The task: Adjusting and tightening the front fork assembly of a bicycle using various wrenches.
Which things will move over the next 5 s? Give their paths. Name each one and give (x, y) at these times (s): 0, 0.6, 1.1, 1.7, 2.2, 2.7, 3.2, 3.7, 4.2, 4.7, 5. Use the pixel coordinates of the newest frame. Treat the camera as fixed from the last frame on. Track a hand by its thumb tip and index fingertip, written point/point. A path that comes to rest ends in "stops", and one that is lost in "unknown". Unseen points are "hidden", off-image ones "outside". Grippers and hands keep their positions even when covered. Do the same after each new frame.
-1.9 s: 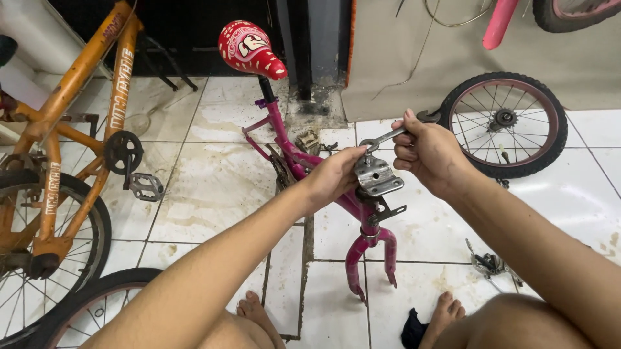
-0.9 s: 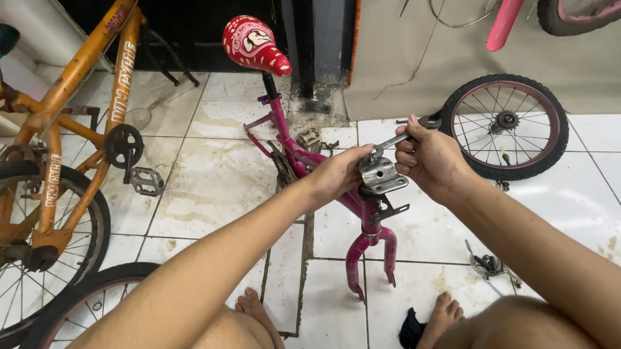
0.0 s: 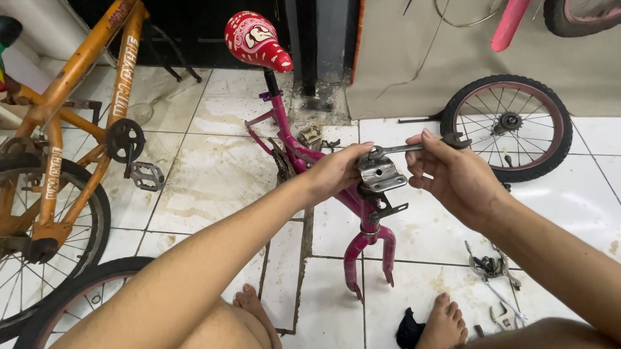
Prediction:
open-end wrench: (415, 146) (410, 150) (452, 172) (482, 271) (474, 298) (447, 292) stops
silver adjustable wrench: (505, 319) (505, 319) (505, 319) (505, 319) (505, 319) (505, 319) (491, 305) (483, 307) (483, 295) (494, 292) (477, 206)
pink bicycle frame with fork and red saddle: (347, 198) (349, 200) (365, 192) (372, 130) (380, 146) (382, 148) (388, 149) (389, 151) (380, 149) (402, 146) (383, 140)
black Y-shaped socket wrench: hidden hidden hidden (574, 268) (574, 268) (574, 268) (574, 268) (536, 296) (514, 304) (495, 321) (495, 321)
small black spanner: hidden hidden hidden outside outside outside outside (594, 285) (563, 287) (572, 297) hidden
left hand: (372, 140)/(377, 145) (370, 142)/(380, 149) (378, 141)/(393, 148) (477, 264)/(457, 234) (474, 288)/(459, 244) (469, 301)/(454, 249) (479, 305)/(461, 250) (482, 298)/(462, 253) (464, 274)/(447, 256) (391, 93)/(375, 96) (370, 90)/(362, 81)
right hand: (428, 130)/(406, 141) (418, 143)/(406, 143) (483, 167)/(468, 163) (516, 263)/(507, 255) (508, 279)/(500, 273) (489, 281)/(494, 287) (522, 305)/(537, 307) (508, 313)/(521, 314) (506, 289)/(521, 295) (523, 268)/(523, 270) (514, 202)/(505, 205)

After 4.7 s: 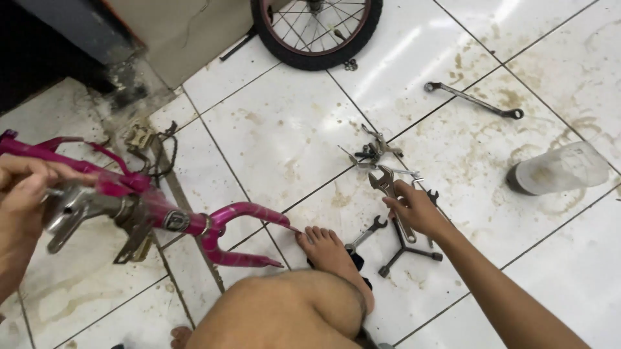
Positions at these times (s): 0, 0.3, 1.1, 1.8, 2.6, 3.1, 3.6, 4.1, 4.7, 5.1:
silver adjustable wrench: (396, 205) (246, 237) outside outside outside outside outside outside outside outside
pink bicycle frame with fork and red saddle: (136, 199) (44, 255) (73, 291) (42, 306) (48, 307) (50, 306) (57, 302) (52, 303) (53, 309) (57, 304)
left hand: (14, 178)/(22, 178) outside (55, 259)/(49, 246) (33, 275)/(9, 223) (34, 269)/(24, 227) (36, 273)/(26, 233) (42, 268)/(33, 232) (36, 267)/(29, 239) stops
right hand: (385, 195)/(388, 193) (285, 194)/(286, 196) (15, 209)/(95, 206) (58, 214)/(107, 213) (52, 215)/(104, 219) (47, 229)/(99, 228) (41, 238)/(101, 232) (50, 226)/(106, 225) (41, 233)/(104, 232) (38, 232)/(103, 240)

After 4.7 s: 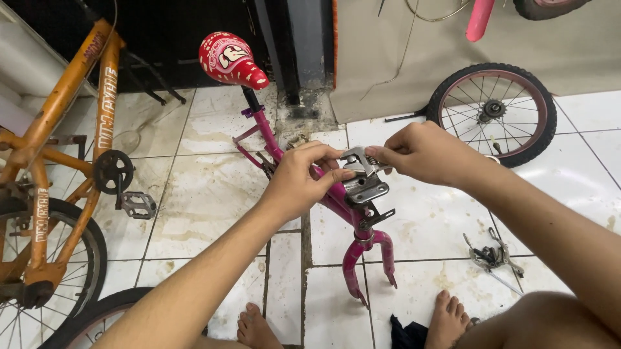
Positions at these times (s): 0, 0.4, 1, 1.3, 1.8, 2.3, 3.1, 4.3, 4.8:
silver adjustable wrench: (375, 161) (382, 161) (378, 159) (375, 158) (371, 161) (371, 156) (370, 154) (373, 155) (413, 179)
right hand: (374, 152)/(387, 172) (379, 151)/(390, 175) (379, 153)/(389, 174) (377, 153)/(388, 173) (378, 155)/(388, 180) (384, 149)/(378, 160) (376, 149)/(381, 163) (378, 152)/(387, 167) (389, 190)/(393, 173)

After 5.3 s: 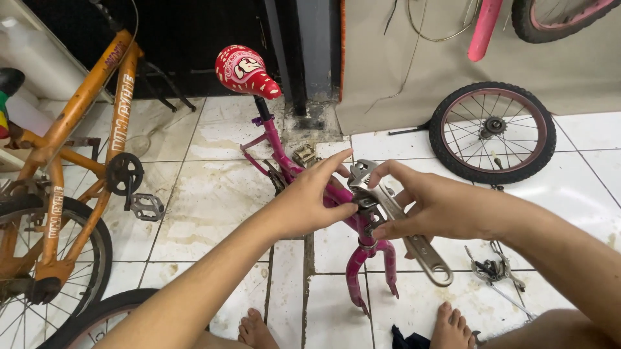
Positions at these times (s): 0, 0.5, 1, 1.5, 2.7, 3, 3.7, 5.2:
silver adjustable wrench: (398, 217) (348, 229) (334, 223) (333, 230) (342, 232) (342, 231) (396, 229) (391, 169)
pink bicycle frame with fork and red saddle: (340, 199) (307, 184) (301, 180) (302, 177) (328, 191) (330, 192) (337, 199) (347, 208)
left hand: (350, 210)/(350, 152) (365, 227)/(374, 164) (364, 228)/(375, 174) (326, 209)/(351, 160) (336, 208)/(360, 166) (331, 209)/(359, 163) (372, 222)/(362, 167) (368, 190)/(360, 160)
right hand: (379, 235)/(370, 190) (336, 239)/(338, 238) (344, 247)/(337, 237) (337, 271)/(335, 245) (354, 270)/(334, 241) (357, 263)/(335, 243) (391, 251)/(377, 238) (393, 166)/(428, 200)

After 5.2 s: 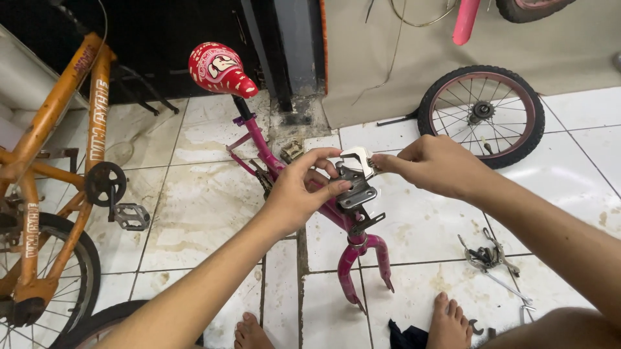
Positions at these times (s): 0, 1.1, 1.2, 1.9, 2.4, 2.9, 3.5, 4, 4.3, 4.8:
silver adjustable wrench: (372, 164) (358, 170) (359, 167) (358, 164) (360, 162) (358, 161) (357, 163) (356, 165) (363, 170) (399, 189)
left hand: (349, 187)/(341, 157) (344, 178)/(333, 165) (343, 178)/(332, 166) (344, 179)/(330, 169) (342, 175)/(329, 167) (341, 177)/(328, 167) (342, 178)/(331, 168) (339, 184)/(330, 166) stops
right hand: (373, 160)/(411, 193) (363, 165)/(416, 186) (360, 165)/(415, 183) (364, 159)/(407, 171) (365, 153)/(408, 169) (362, 155)/(409, 170) (361, 157)/(407, 171) (359, 159)/(408, 177) (371, 165)/(401, 188) (385, 194)/(387, 198)

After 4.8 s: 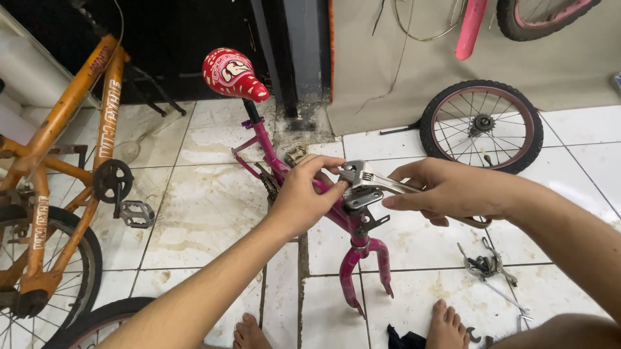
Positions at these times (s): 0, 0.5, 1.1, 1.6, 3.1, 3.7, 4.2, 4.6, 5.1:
silver adjustable wrench: (408, 190) (406, 191) (405, 191) (405, 193) (406, 207) (360, 228) (312, 214) (293, 197) (287, 171)
pink bicycle frame with fork and red saddle: (336, 212) (334, 214) (341, 215) (345, 219) (340, 215) (298, 189) (328, 216) (327, 209) (326, 206)
left hand: (348, 188)/(345, 165) (345, 192)/(346, 165) (345, 198)/(369, 177) (345, 194)/(362, 174) (358, 219)/(367, 169) (354, 209)/(366, 200) (344, 207)/(349, 192) (328, 198)/(315, 179) (309, 170)/(305, 163)
right hand: (395, 194)/(395, 199) (393, 203)/(389, 206) (395, 203)/(385, 198) (396, 204)/(386, 199) (391, 208)/(385, 189) (353, 213)/(361, 212) (365, 149)/(360, 143) (339, 174)/(329, 169) (335, 172)/(333, 163)

